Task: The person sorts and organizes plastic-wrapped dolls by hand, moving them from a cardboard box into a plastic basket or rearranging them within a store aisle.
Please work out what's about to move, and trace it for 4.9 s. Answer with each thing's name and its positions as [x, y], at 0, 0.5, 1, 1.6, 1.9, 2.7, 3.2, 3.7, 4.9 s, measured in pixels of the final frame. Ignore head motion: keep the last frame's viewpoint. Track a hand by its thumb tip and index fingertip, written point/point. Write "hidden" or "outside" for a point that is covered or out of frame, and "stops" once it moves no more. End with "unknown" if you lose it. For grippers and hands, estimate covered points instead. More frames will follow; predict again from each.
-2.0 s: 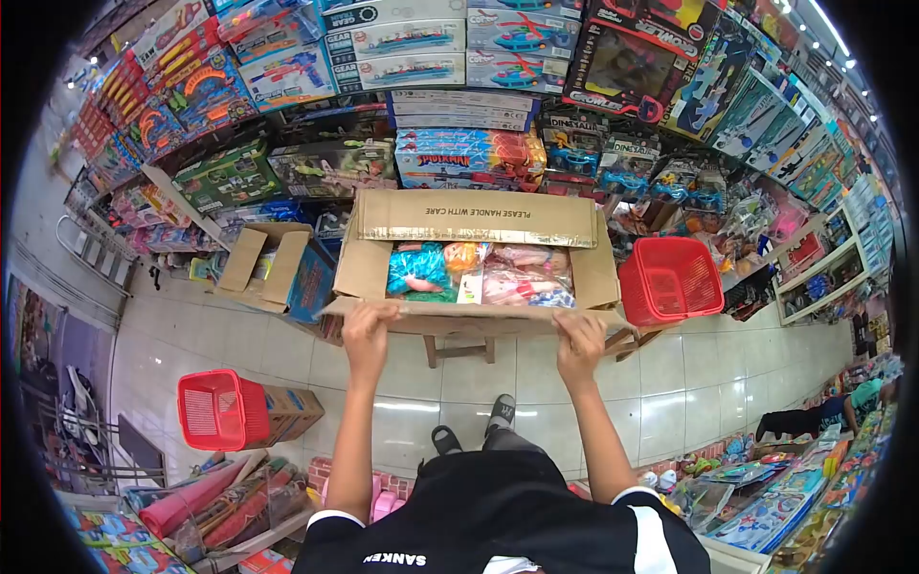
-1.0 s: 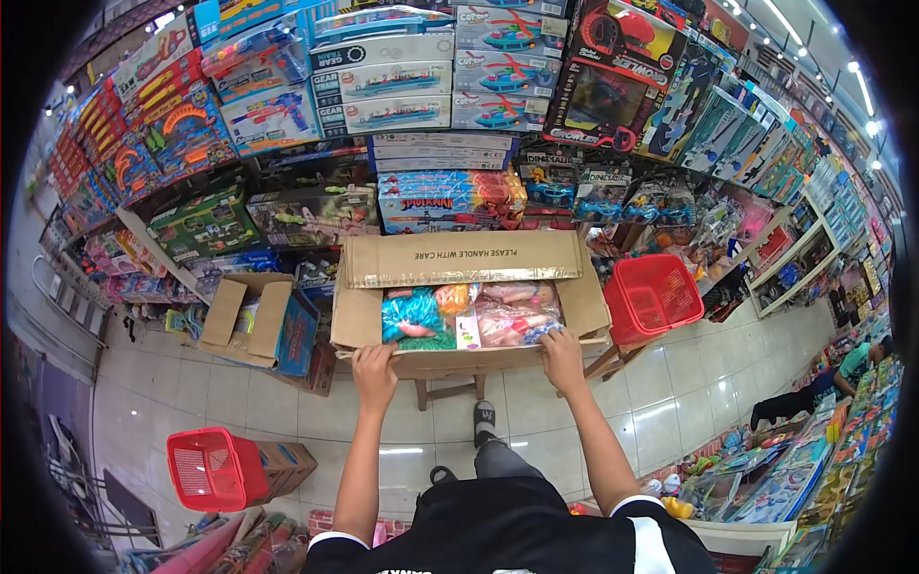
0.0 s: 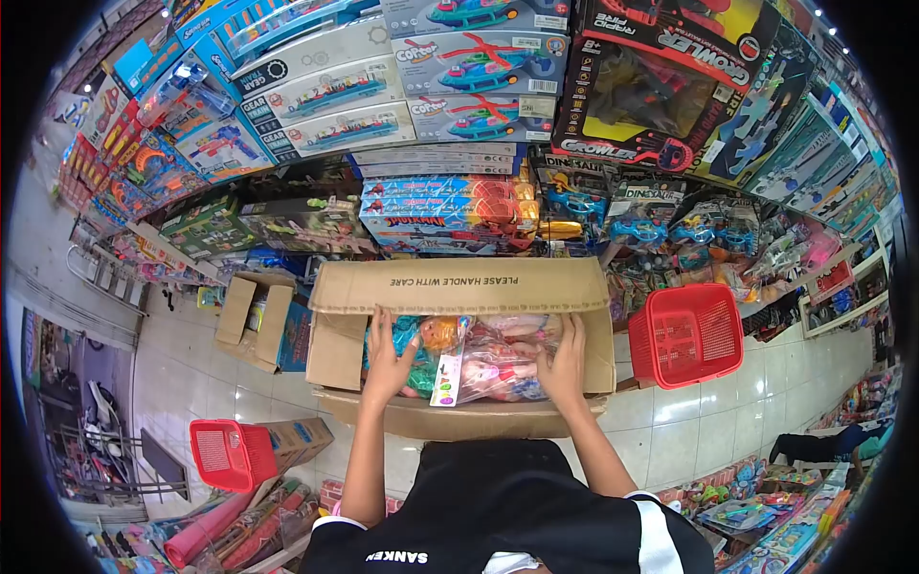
large cardboard box: [459, 344] [464, 333] [461, 328] [445, 333] [439, 332] [404, 335] [404, 333] [458, 327] [458, 327]
left hand: [416, 342]/[386, 310] [396, 273]/[378, 238] [353, 287]/[333, 261] [333, 348]/[330, 329] [324, 367]/[317, 340] [282, 363]/[275, 354] [311, 352]/[304, 334] [408, 366]/[387, 340] [409, 382]/[371, 338]
right hand: [545, 347]/[568, 314] [580, 275]/[604, 239] [572, 287]/[587, 251] [374, 361]/[374, 342] [355, 366]/[368, 358] [302, 378]/[296, 351] [431, 337]/[448, 313] [450, 335]/[468, 320] [397, 376]/[403, 357]

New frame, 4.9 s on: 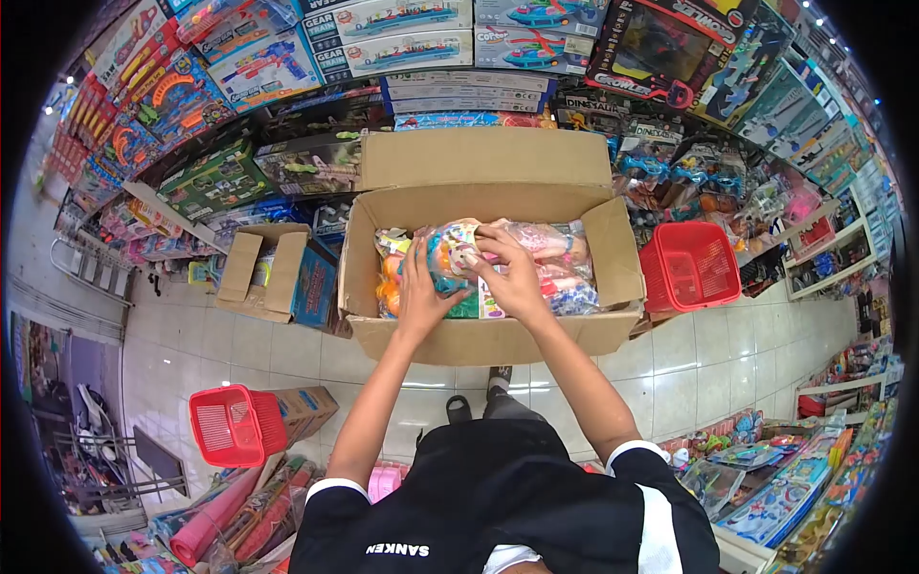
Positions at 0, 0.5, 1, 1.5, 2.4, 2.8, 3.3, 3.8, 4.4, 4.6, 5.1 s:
wrapped doll in turquoise dress: [449, 258] [409, 265] [437, 279] [428, 288] [415, 304] [494, 337] [646, 339] [693, 281] [718, 248] [698, 271] [684, 288]
wrapped doll in blue-and-white floral dress: [563, 293] [563, 293] [563, 293] [539, 291] [586, 277] [634, 363] [704, 384] [727, 367] [759, 303] [762, 275] [694, 251]
left hand: [462, 290]/[427, 242] [408, 283]/[408, 262] [430, 295]/[434, 270] [420, 286]/[423, 273] [404, 323]/[404, 294] [495, 364]/[496, 331] [653, 356]/[646, 340] [703, 292]/[692, 281] [720, 259]/[714, 242] [701, 281]/[703, 264] [687, 293]/[668, 276]
right hand: [471, 261]/[474, 245] [458, 327]/[455, 285] [462, 338]/[476, 309] [531, 309]/[527, 268] [641, 271]/[644, 254] [688, 359]/[679, 339] [747, 374]/[738, 359] [764, 360]/[755, 347] [785, 296]/[784, 299] [774, 268]/[781, 269] [704, 253]/[703, 235]

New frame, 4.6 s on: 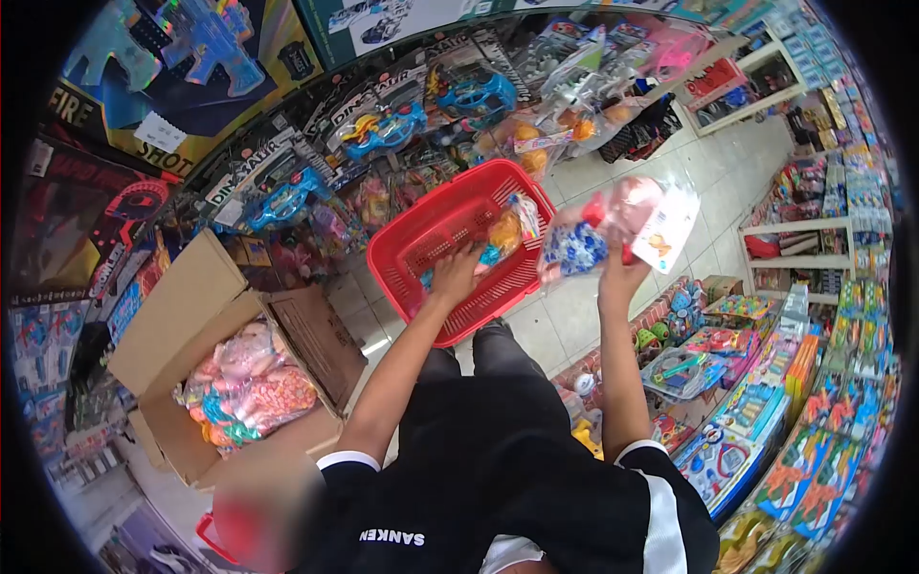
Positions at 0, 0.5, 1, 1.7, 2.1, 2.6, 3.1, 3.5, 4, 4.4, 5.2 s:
wrapped doll in turquoise dress: [481, 253] [466, 285] [468, 292] stops
wrapped doll in blue-and-white floral dress: [596, 237] [456, 237] [473, 249] [452, 250] stops
wrapped doll in red floral dress: [283, 393] [283, 393] [283, 393] [283, 393] [283, 393] [283, 393] [283, 393] [283, 393] [283, 393] [283, 393] [237, 415]
left hand: [484, 274]/[483, 242] [467, 300]/[434, 281] [435, 283]/[408, 271] [438, 296]/[419, 286] [408, 406]/[398, 400] [483, 471]/[488, 473] [445, 484]/[451, 479] [380, 488]/[387, 483] [258, 487]/[265, 482] [146, 466]/[144, 457] [208, 451]/[200, 425]
right hand: [612, 235]/[634, 224] [468, 240]/[456, 211] [452, 290]/[429, 262] [484, 264]/[472, 246] [459, 372]/[450, 372] [516, 340]/[524, 329] [431, 393]/[434, 384] [378, 388]/[376, 377] [413, 365]/[418, 358] [327, 368]/[338, 362] [217, 432]/[195, 415]

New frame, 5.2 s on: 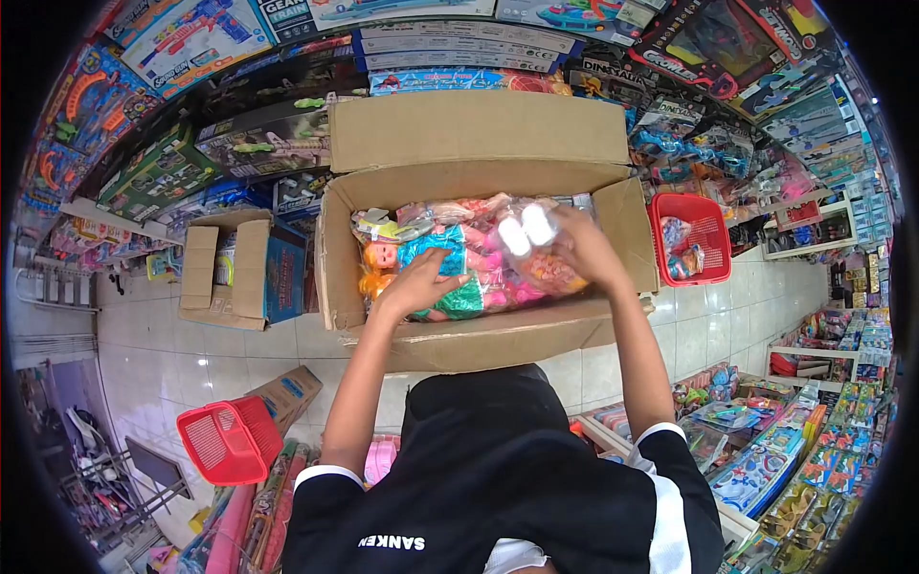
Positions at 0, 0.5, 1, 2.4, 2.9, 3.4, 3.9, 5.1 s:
wrapped doll in red floral dress: [546, 255] [392, 173] [281, 278] [707, 276] [707, 227] [692, 184] [684, 215] [686, 255]
wrapped doll in turquoise dress: [431, 251] [431, 251] [425, 255] [745, 347] [751, 304] [710, 240] [668, 228] [671, 227]
left hand: [464, 281]/[449, 251] [425, 228]/[409, 206] [294, 306]/[294, 285] [712, 312]/[702, 294] [715, 260]/[707, 248] [705, 210]/[695, 200] [702, 241]/[689, 233] [675, 271]/[669, 248]
right hand: [553, 250]/[546, 216] [505, 172]/[517, 136] [454, 270]/[435, 232] [737, 368]/[743, 348] [743, 324]/[749, 311] [723, 252]/[722, 236] [679, 230]/[674, 213] [708, 253]/[705, 232]

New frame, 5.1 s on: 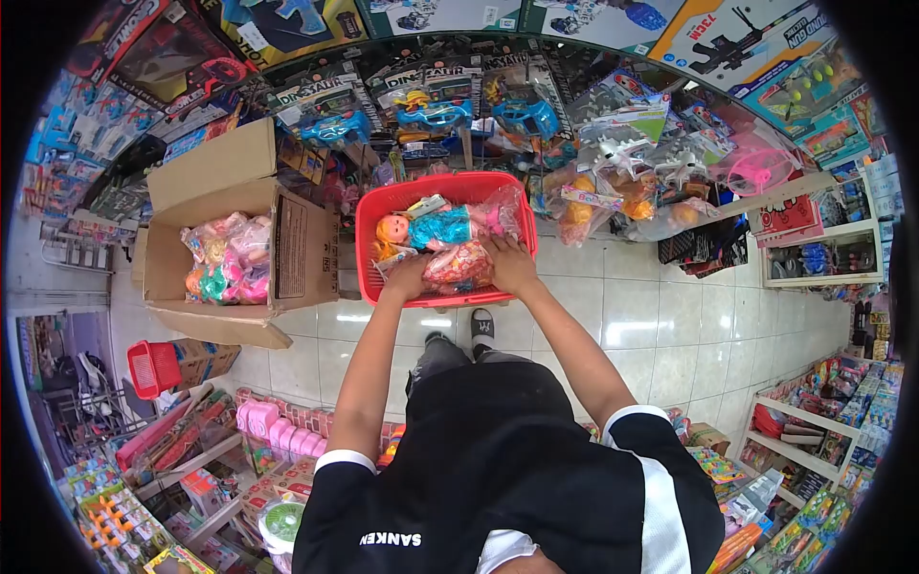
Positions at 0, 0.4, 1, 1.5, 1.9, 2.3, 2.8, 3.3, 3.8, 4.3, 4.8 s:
wrapped doll in green dress: [215, 283] [215, 283] [215, 283] [215, 283] [215, 283] [215, 283] [215, 283] [213, 284] [163, 264] [132, 253] [138, 252]
left hand: [433, 287]/[432, 255] [377, 314]/[362, 298] [347, 444]/[353, 446] [319, 426]/[325, 428] [281, 419]/[289, 424] [159, 339]/[162, 338] [176, 256]/[179, 248] [208, 288]/[214, 262] [144, 256]/[141, 246] [131, 252]/[135, 245] [134, 254]/[140, 244]
right hand: [491, 266]/[484, 234] [536, 275]/[543, 269] [426, 351]/[435, 350] [370, 347]/[378, 342] [350, 326]/[361, 330] [368, 291]/[372, 296] [301, 252]/[311, 252] [207, 288]/[216, 263] [180, 269]/[188, 246] [148, 262]/[156, 247] [210, 234]/[209, 220]

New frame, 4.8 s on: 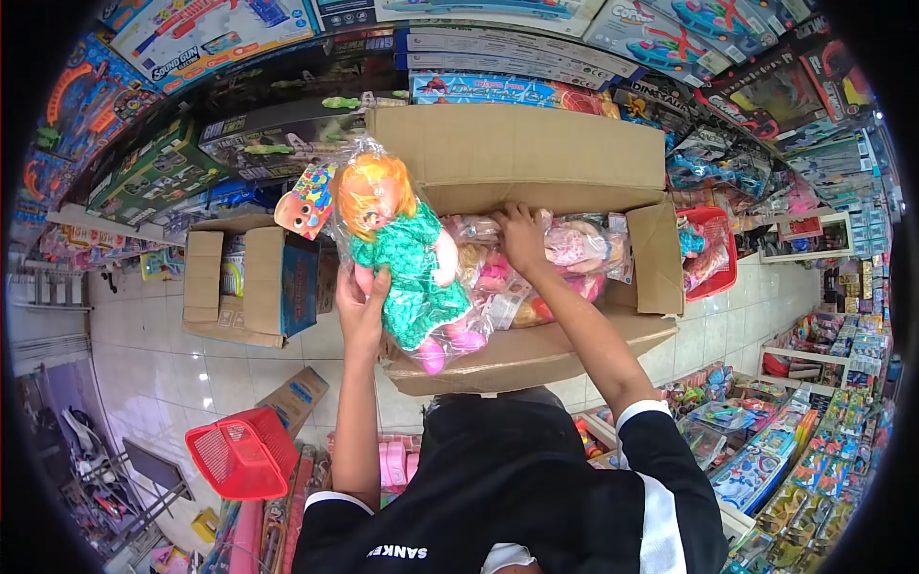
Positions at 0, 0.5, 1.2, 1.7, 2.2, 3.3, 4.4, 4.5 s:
wrapped doll in green dress: [405, 265] [517, 276] [714, 347] [738, 299] [731, 239] [727, 273] stops
small wrapped doll in white top and floral skirt: [491, 227] [657, 245] [727, 399] [736, 383] [749, 321] [739, 252] [710, 265] [714, 264]
left hand: [387, 270]/[368, 248] [492, 291]/[476, 261] [710, 341]/[705, 329] [737, 288]/[731, 280] [729, 230]/[721, 225] [729, 278]/[720, 273] stops
right hand: [502, 236]/[496, 215] [687, 269]/[677, 257] [741, 411]/[737, 398] [748, 393]/[745, 386] [759, 328]/[757, 326] [746, 255]/[745, 242] [707, 275]/[705, 259] [711, 278]/[709, 263]

